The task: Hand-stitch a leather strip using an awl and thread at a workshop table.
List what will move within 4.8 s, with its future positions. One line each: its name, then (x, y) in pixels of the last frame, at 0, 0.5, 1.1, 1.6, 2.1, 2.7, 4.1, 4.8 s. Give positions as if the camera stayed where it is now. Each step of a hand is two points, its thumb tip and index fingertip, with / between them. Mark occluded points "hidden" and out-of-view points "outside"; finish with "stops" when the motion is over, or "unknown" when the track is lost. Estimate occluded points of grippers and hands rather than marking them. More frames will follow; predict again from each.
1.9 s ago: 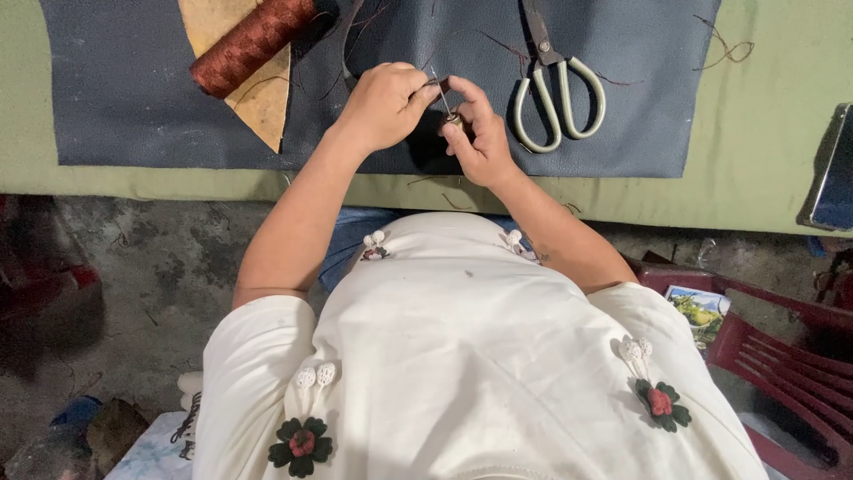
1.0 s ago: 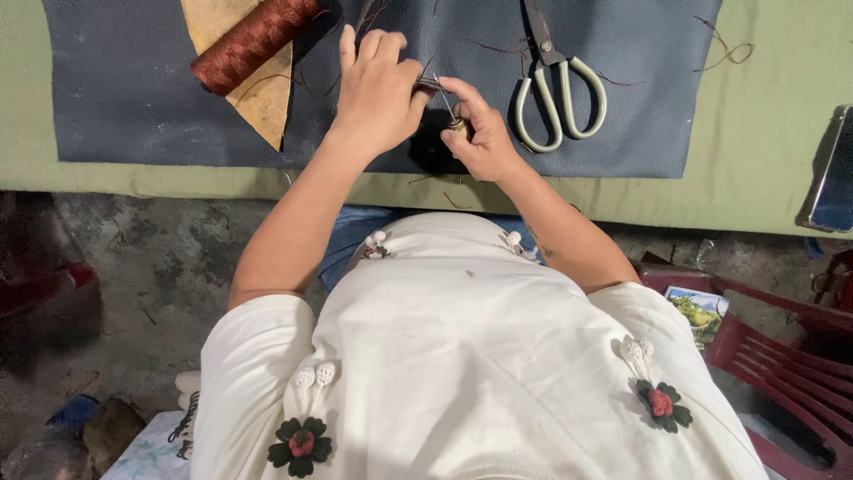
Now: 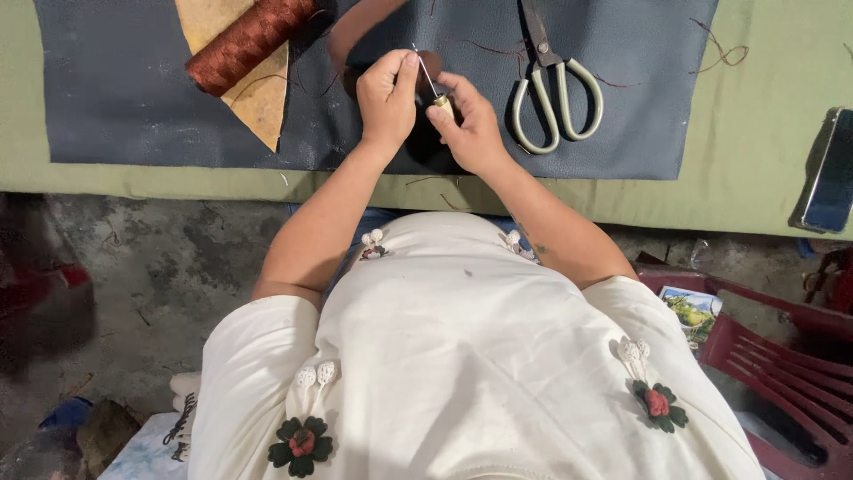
wooden-handled stitching awl: (441, 101) (438, 108) (446, 111) (442, 115) (445, 119) (450, 110) (538, 76) (680, 61)
brown leather strip: (343, 48) (349, 40) (348, 41) (348, 42) (353, 32) (349, 44) stops
length of brown thread: (482, 48) (486, 44) (488, 45) (484, 44) (483, 42) (480, 39) (478, 66) (573, 53)
left hand: (410, 55)/(418, 74) (406, 48)/(405, 77) (416, 52)/(421, 65) (411, 53)/(412, 68) (417, 68)/(421, 76) (413, 66)/(417, 76) (422, 74)/(422, 82) (418, 75)/(419, 86)
right hand: (430, 107)/(432, 78) (433, 118)/(434, 88) (440, 120)/(441, 88) (434, 122)/(434, 92) (436, 128)/(433, 106) (439, 117)/(440, 104) (531, 83)/(529, 59) (672, 55)/(694, 17)

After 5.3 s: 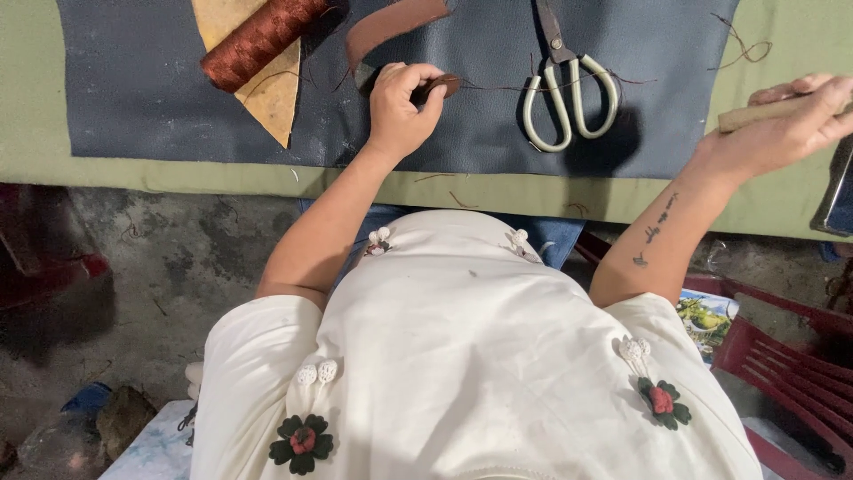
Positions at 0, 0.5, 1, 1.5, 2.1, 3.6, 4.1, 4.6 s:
wooden-handled stitching awl: (797, 107) (538, 83) (487, 94) (499, 85) (461, 97) (489, 65) (484, 83) (484, 93)
brown leather strip: (361, 43) (365, 35) (359, 20) (365, 36) (378, 45) (375, 50) (380, 32) (385, 22)
left hand: (440, 86)/(440, 81) (443, 81)/(451, 78) (450, 73)/(464, 81) (461, 117)/(461, 107) (448, 83)/(451, 57) (455, 91)/(454, 56) (459, 97)/(458, 75) (439, 77)/(442, 69)
right hand: (844, 86)/(835, 85) (523, 86)/(529, 52) (469, 104)/(472, 87) (477, 80)/(480, 81) (450, 107)/(452, 70) (459, 71)/(470, 41) (460, 85)/(461, 55) (470, 92)/(467, 57)

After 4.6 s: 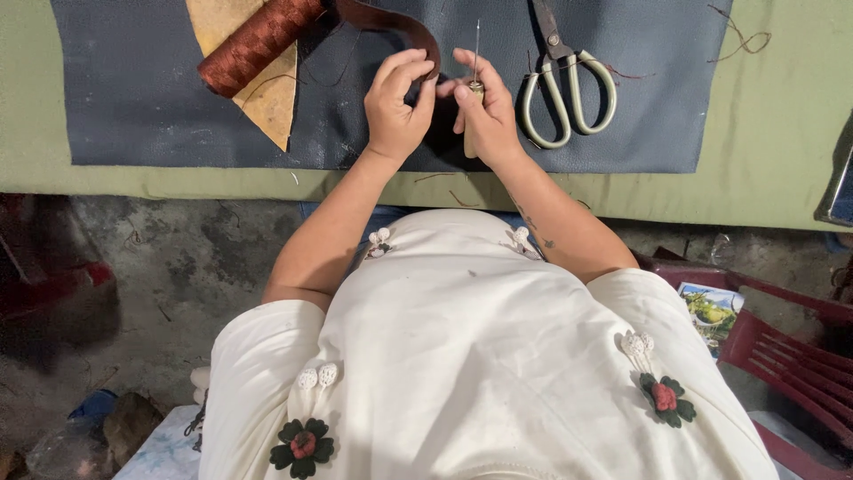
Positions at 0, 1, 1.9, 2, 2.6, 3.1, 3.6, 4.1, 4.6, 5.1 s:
wooden-handled stitching awl: (476, 88) (464, 108) (459, 121) (459, 119) (486, 93) (481, 99) (489, 99) (489, 99) (485, 105) (481, 109)
brown leather strip: (373, 19) (401, 23) (388, 27) (391, 28) (413, 33) stops
left hand: (430, 73)/(433, 66) (421, 79)/(423, 78) (410, 69)/(410, 76) (410, 69)/(409, 75) (447, 96)/(447, 87) (441, 91)/(449, 89) (452, 103)/(464, 94) (453, 98)/(457, 88) (450, 101)/(456, 86) (453, 89)/(456, 90)
right hand: (461, 87)/(457, 53) (450, 113)/(442, 88) (444, 125)/(436, 107) (445, 124)/(437, 107) (462, 89)/(459, 89) (457, 96)/(454, 99) (465, 93)/(461, 100) (465, 95)/(461, 98) (462, 100)/(455, 95) (457, 107)/(450, 100)

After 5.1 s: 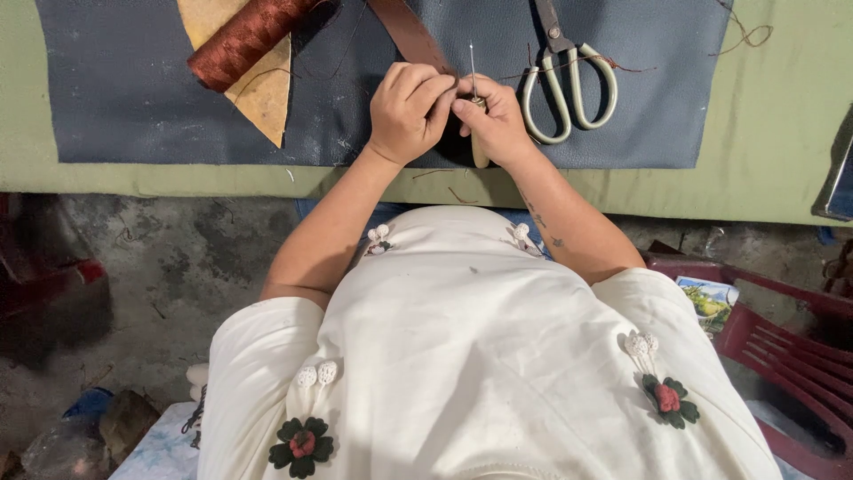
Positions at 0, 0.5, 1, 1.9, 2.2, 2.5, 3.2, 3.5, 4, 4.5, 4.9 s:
wooden-handled stitching awl: (477, 103) (442, 105) (444, 104) (440, 96) (441, 95) (445, 99) (443, 102) (447, 107) stops
brown leather strip: (407, 27) (405, 21) (406, 20) (393, 2) (395, 2) (398, 4) (405, 10) (417, 22) (421, 32) stops
left hand: (449, 83)/(452, 84) (410, 57)/(416, 57) (415, 60)/(423, 59) (418, 66)/(422, 61) (417, 66)/(421, 57) (420, 70)/(423, 63) (423, 75)/(428, 66) (419, 74)/(422, 80) (410, 79)/(423, 91) (422, 82)/(426, 91) (422, 84)/(426, 94)
right hand: (453, 101)/(445, 93) (433, 108)/(421, 85) (437, 105)/(421, 87) (436, 101)/(417, 80) (441, 100)/(418, 79) (444, 103)/(420, 90) (445, 106)/(422, 95) (444, 108)/(426, 102) (445, 116)/(428, 111) stops

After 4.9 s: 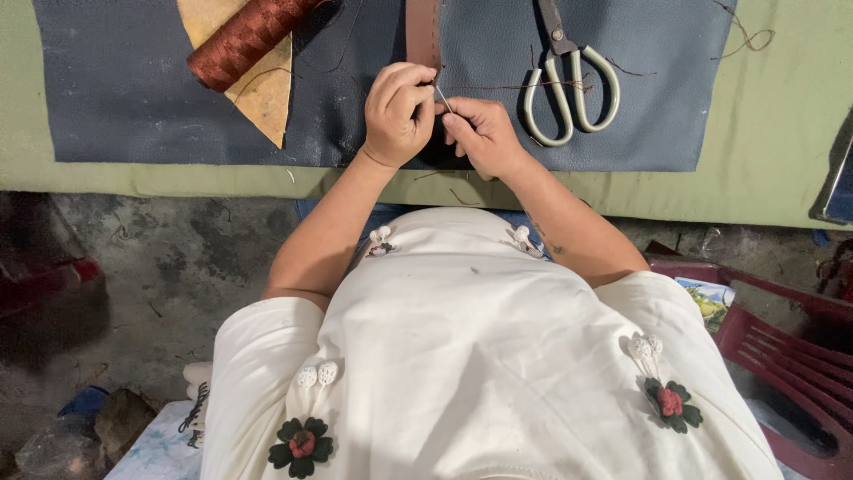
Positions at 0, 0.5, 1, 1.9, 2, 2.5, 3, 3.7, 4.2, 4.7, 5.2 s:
wooden-handled stitching awl: (450, 112) (450, 112) (446, 105) (446, 104) (445, 104) (446, 107) (448, 100) (449, 101) (452, 102) (450, 102) (453, 94)
brown leather strip: (422, 27) (430, 21) outside outside outside outside outside (435, 19) (439, 19) (438, 22) (442, 13)
length of brown thread: (507, 85) (507, 85) (507, 85) (507, 85) (507, 85) (507, 85) (507, 85) (504, 80) (430, 45) (351, 66) (334, 64)
left hand: (424, 84)/(427, 94) (426, 86)/(427, 94) (429, 77)/(438, 66) (433, 80)/(440, 71) (433, 81)/(440, 72) (435, 84)/(440, 76) (424, 72)/(423, 66) (413, 76)/(426, 48) (419, 33)/(425, 43) (136, 30)/outside (427, 68)/(438, 42)
right hand: (446, 114)/(430, 113) (444, 112)/(440, 129) (446, 107)/(428, 110) (445, 105)/(438, 120) (445, 104)/(438, 121) (446, 105)/(442, 125) (446, 99)/(436, 108) (443, 102)/(430, 102) (445, 103)/(430, 102) (444, 102)/(429, 105) (456, 97)/(434, 98)

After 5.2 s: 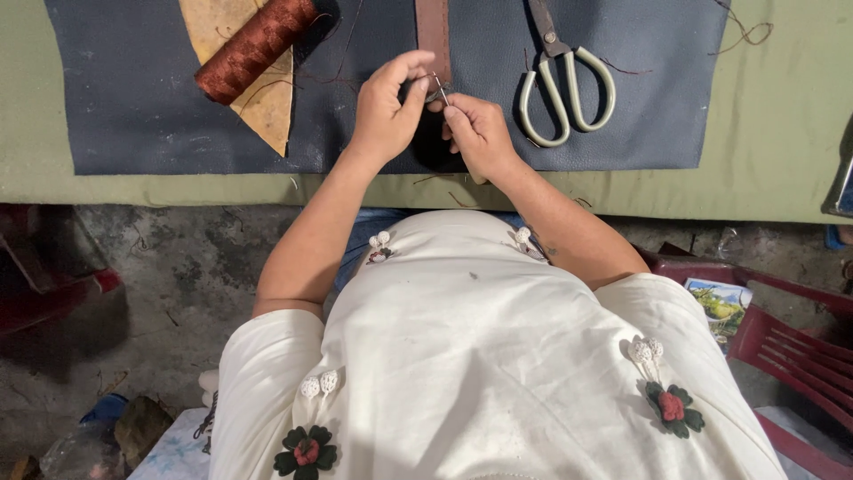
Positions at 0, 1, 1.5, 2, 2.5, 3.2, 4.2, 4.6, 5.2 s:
wooden-handled stitching awl: (448, 105) (453, 108) (451, 104) (448, 109) (445, 115) (457, 120) (456, 128) (462, 124) (461, 99)
left hand: (421, 81)/(431, 57) (429, 99)/(436, 91) (439, 90)/(437, 88) (427, 82)/(429, 85) (414, 74)/(415, 80) (418, 77)/(420, 81) (411, 83)/(418, 86) (414, 86)/(419, 88) (419, 93)/(421, 94)
right hand: (450, 108)/(430, 110) (451, 109)/(433, 111) (451, 106)/(444, 127) (441, 112)/(426, 91) (435, 119)/(425, 82) (443, 123)/(435, 106) (442, 129)/(432, 119) (441, 127)/(438, 118) (435, 100)/(438, 72)

